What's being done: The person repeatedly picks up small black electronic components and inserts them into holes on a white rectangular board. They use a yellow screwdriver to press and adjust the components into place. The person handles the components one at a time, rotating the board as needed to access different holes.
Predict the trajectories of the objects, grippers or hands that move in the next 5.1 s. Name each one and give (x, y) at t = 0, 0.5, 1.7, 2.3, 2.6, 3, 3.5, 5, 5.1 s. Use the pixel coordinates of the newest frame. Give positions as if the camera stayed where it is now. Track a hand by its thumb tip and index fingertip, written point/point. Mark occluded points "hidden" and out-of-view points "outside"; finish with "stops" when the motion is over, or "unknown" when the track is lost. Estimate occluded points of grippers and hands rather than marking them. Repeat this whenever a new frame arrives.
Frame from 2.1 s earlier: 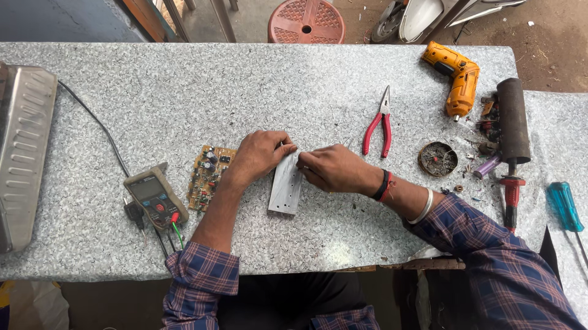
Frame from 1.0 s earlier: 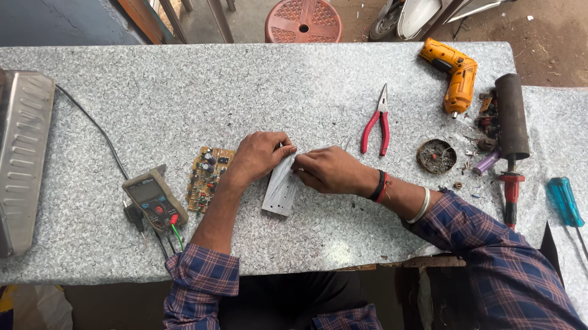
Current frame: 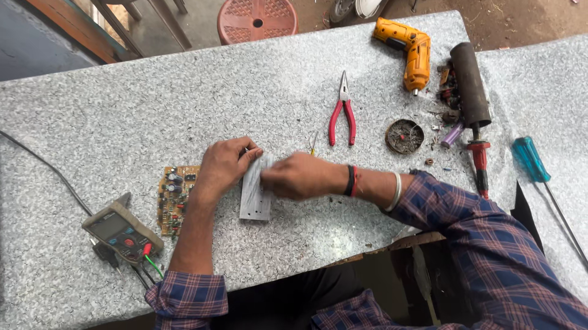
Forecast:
right hand: (270, 190)/(274, 181) (266, 178)/(271, 170) (271, 190)/(271, 183) (275, 177)/(276, 170) (275, 178)/(278, 170) (274, 179)/(275, 171) (273, 185)/(277, 178) stops

